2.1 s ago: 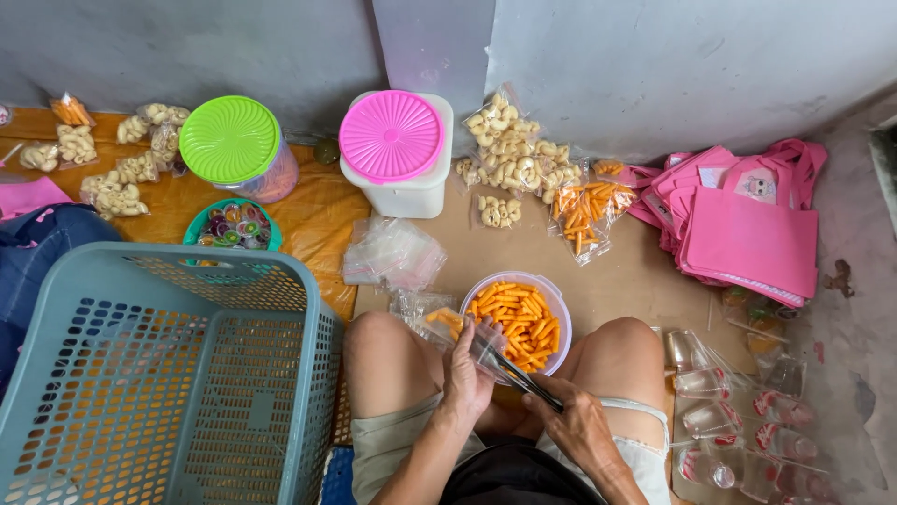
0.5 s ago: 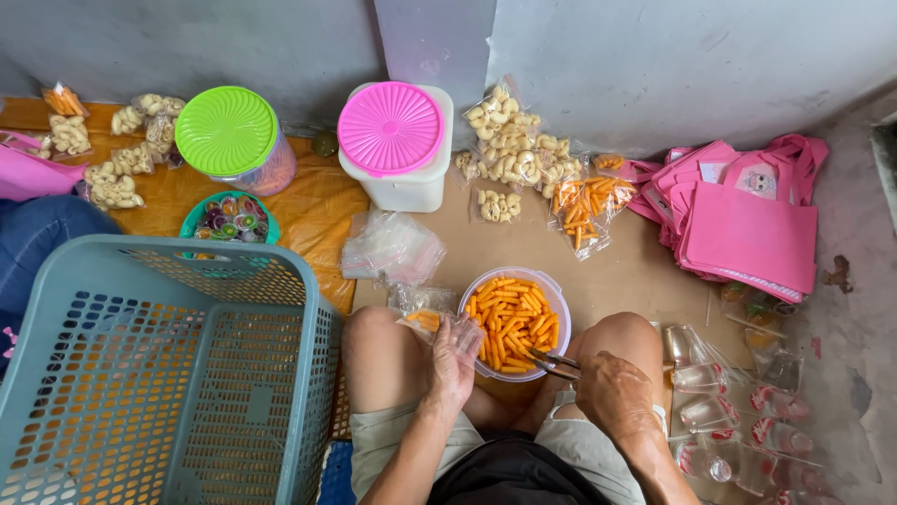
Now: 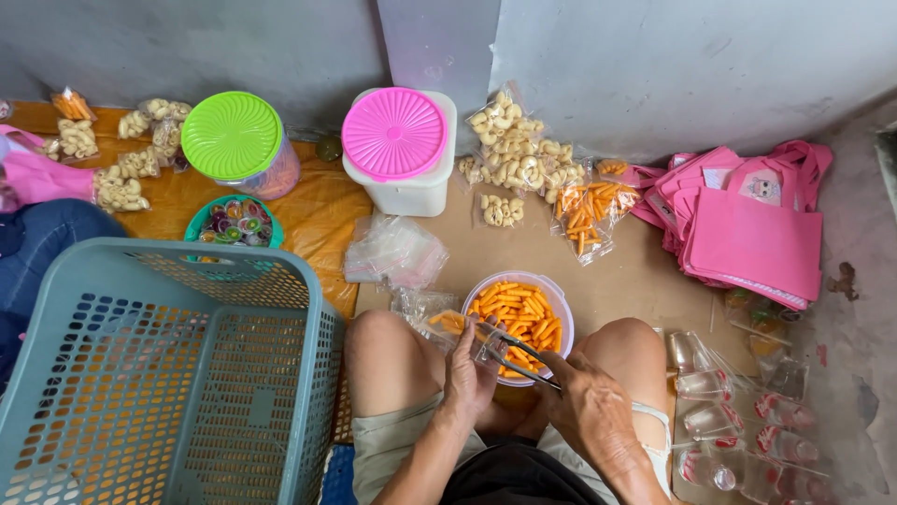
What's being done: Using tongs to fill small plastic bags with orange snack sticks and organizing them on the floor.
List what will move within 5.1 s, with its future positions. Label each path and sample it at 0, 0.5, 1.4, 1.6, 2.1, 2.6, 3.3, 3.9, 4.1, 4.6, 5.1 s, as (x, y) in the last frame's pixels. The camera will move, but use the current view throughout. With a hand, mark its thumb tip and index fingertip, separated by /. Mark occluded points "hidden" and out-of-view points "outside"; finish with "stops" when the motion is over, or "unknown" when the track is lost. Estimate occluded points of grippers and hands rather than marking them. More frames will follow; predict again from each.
metal tongs with black grips: (520, 358) (526, 361) (565, 361) (536, 368) (528, 370) (554, 338) (541, 324) (520, 363) (520, 364) (551, 308) (540, 364)
small clear plastic zip bag: (461, 332) (459, 328) (445, 330) (455, 327) (462, 329) (436, 330) (433, 332) (454, 331) (445, 334) (442, 334) (436, 328)
left hand: (467, 324)/(477, 313) (465, 321)/(472, 310) (452, 321)/(460, 314) (462, 317)/(476, 314) (466, 320)/(478, 314) (439, 321)/(450, 318) (437, 321)/(441, 317) (473, 325)/(477, 321) (457, 325)/(459, 318) (456, 328)/(460, 318) (444, 317)/(459, 312)
right hand: (543, 387)/(545, 357) (551, 394)/(552, 363) (586, 385)/(584, 371) (557, 397)/(557, 375) (543, 395)/(545, 372) (570, 365)/(572, 337) (566, 346)/(559, 328) (551, 388)/(544, 358) (549, 395)/(542, 358) (580, 326)/(579, 323) (574, 393)/(570, 363)

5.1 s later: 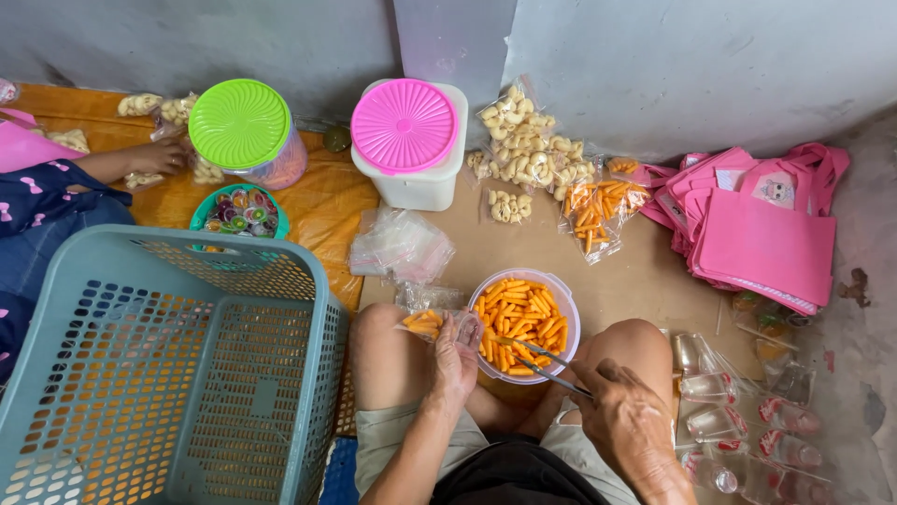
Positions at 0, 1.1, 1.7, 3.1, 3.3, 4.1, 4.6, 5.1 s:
metal tongs with black grips: (544, 365) (542, 342) (546, 326) (515, 358) (511, 354) (541, 356) (509, 371) (518, 363)
small clear plastic zip bag: (439, 327) (425, 326) (427, 328) (439, 324) (433, 324) (420, 324) (442, 325) (432, 326)
left hand: (446, 315)/(462, 311) (438, 320)/(444, 313) (439, 321)/(442, 312) (448, 317)/(454, 304) (444, 313)/(451, 304) (430, 317)/(442, 309) (451, 315)/(463, 309) (444, 317)/(454, 307)
right hand: (578, 394)/(574, 364) (562, 366)/(566, 351) (576, 347)/(567, 326) (543, 388)/(538, 354) (540, 384)/(538, 351) (563, 382)/(561, 364) (526, 402)/(528, 382) (546, 398)/(544, 366)

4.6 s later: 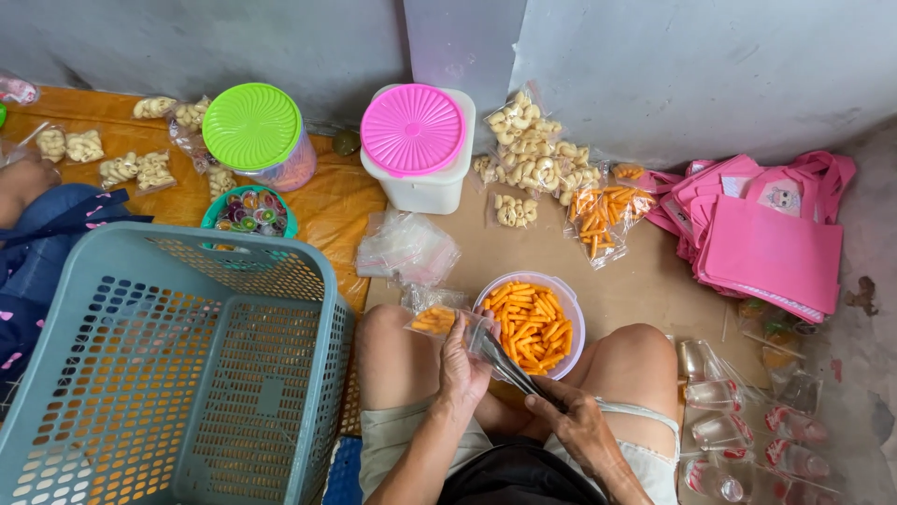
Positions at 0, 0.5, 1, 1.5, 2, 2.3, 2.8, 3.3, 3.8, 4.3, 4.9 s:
metal tongs with black grips: (514, 372) (523, 364) (522, 363) (519, 366) (527, 351) (529, 353) (527, 351) (545, 343) (511, 363) (527, 354) (526, 359)
small clear plastic zip bag: (448, 325) (438, 326) (427, 328) (453, 326) (431, 329) (431, 330) (432, 330) (436, 331) (444, 331) (432, 325) (441, 327)
left hand: (458, 316)/(469, 310) (450, 317)/(460, 308) (437, 321)/(443, 312) (472, 324)/(481, 320) (441, 322)/(451, 314) (441, 323)/(452, 315) (444, 324)/(449, 314) (443, 320)/(459, 313) (455, 320)/(468, 314) (438, 317)/(453, 311) (449, 317)/(464, 311)
right hand: (531, 403)/(533, 383) (550, 399)/(550, 367) (544, 381)/(548, 367) (541, 387)/(538, 359) (548, 373)/(554, 360) (548, 373)/(552, 368) (546, 374)/(550, 363) (566, 378)/(564, 361) (524, 390)/(529, 369) (541, 382)/(551, 364) (547, 388)/(545, 374)

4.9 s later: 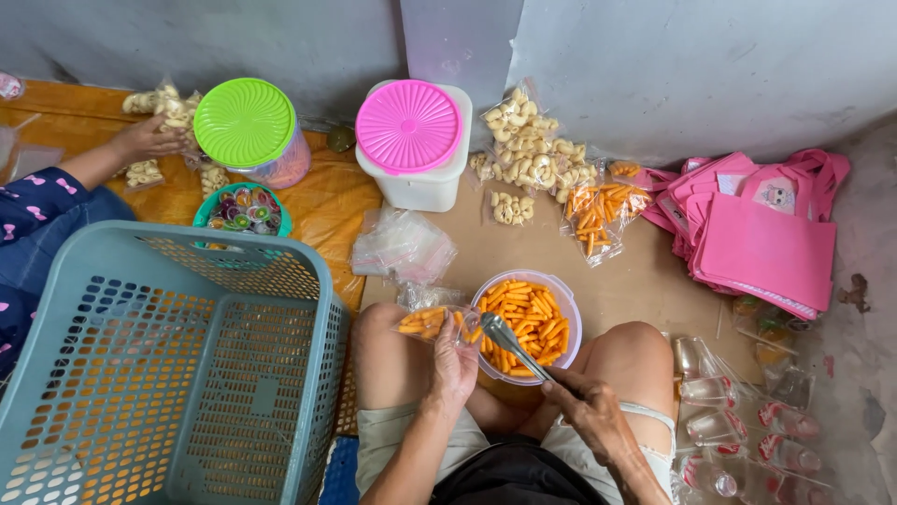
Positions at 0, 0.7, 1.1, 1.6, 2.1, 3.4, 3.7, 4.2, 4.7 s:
metal tongs with black grips: (524, 358) (521, 364) (538, 331) (554, 330) stops
small clear plastic zip bag: (439, 325) (440, 323) (452, 324) (474, 333) (523, 371) (530, 380) (533, 383) (540, 386) (543, 388)
left hand: (448, 315)/(462, 310) (448, 313)/(466, 305) (459, 319)/(477, 313) (483, 328)/(503, 316) (448, 335)/(506, 322) (536, 368)/(537, 356) (539, 368)/(542, 358) (549, 372)/(556, 361) (549, 374)/(551, 367)
right hand: (546, 388)/(544, 373) (539, 396)/(546, 368) (547, 364)/(568, 331) (517, 372)/(530, 349) (565, 360)/(566, 349) (563, 367)/(571, 360) (563, 367)/(574, 360) (556, 370)/(569, 362) (562, 371)/(578, 368)

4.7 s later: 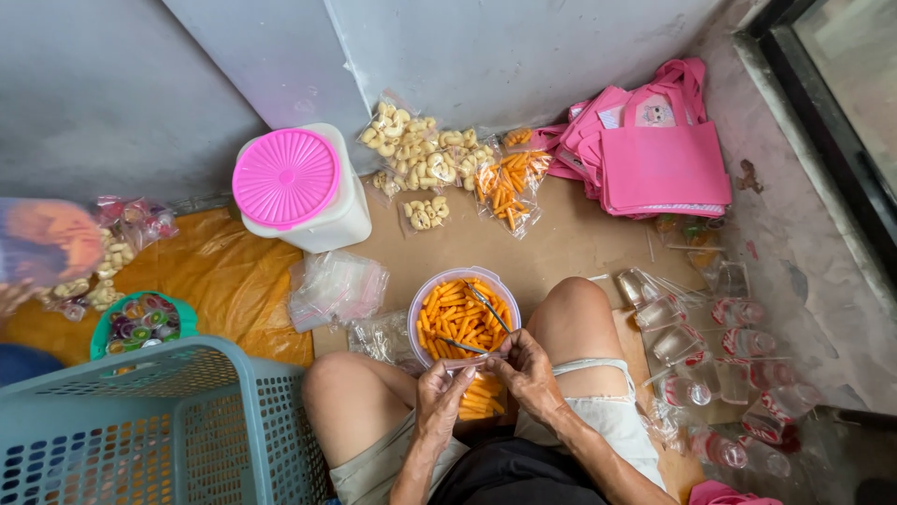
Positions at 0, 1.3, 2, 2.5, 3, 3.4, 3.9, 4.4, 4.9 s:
small clear plastic zip bag: (476, 389) (482, 380) (492, 368) (503, 160) stops
left hand: (473, 375)/(475, 366) (452, 380)/(440, 367) (407, 429)/(399, 417) (365, 338)/(358, 329) (393, 348)/(391, 342) (393, 362)/(394, 348) (380, 344)/(380, 332) (404, 368)/(401, 361) (398, 364)/(384, 330)
right hand: (491, 364)/(503, 355) (495, 367)/(508, 358) (554, 276)/(560, 257) (529, 327)/(538, 300) (503, 375)/(503, 340) stops

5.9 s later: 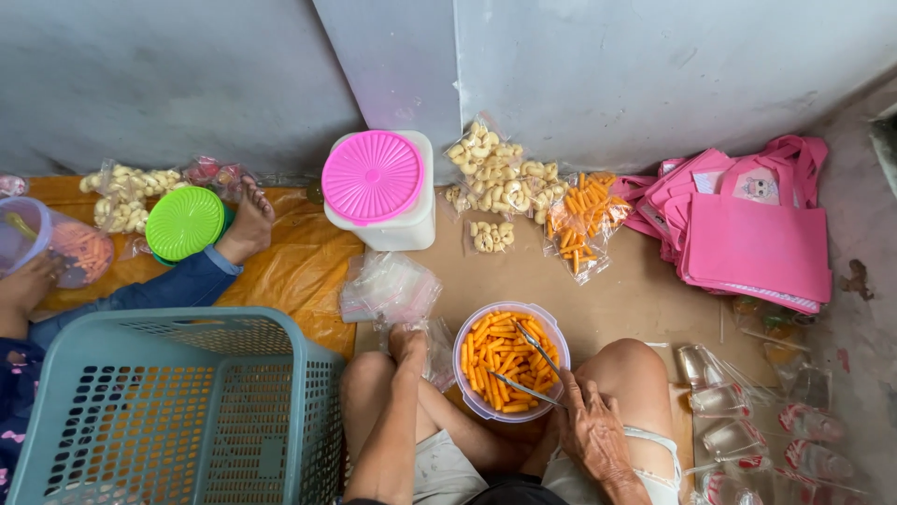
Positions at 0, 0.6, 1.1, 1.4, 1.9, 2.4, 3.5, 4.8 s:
metal tongs with black grips: (535, 370) (542, 379) (494, 400) (509, 395) (499, 427) (486, 416) (505, 439) (531, 420)
small clear plastic zip bag: (425, 351) (419, 357) (443, 397) (436, 395) (450, 384) (458, 402) (409, 391) (414, 382)
left hand: (415, 338)/(411, 327) (423, 362)/(422, 355) (445, 396)/(431, 391) (447, 391)/(436, 383) (457, 387)/(445, 381) (474, 421)/(466, 387) (421, 379)/(421, 368) (416, 368)/(433, 362)
right hand: (558, 408)/(564, 367) (558, 408)/(576, 388) (531, 431)/(527, 426) (536, 435)/(535, 416) (522, 453)/(523, 433) (507, 447)/(511, 429) (531, 467)/(531, 442) (563, 439)/(565, 417)

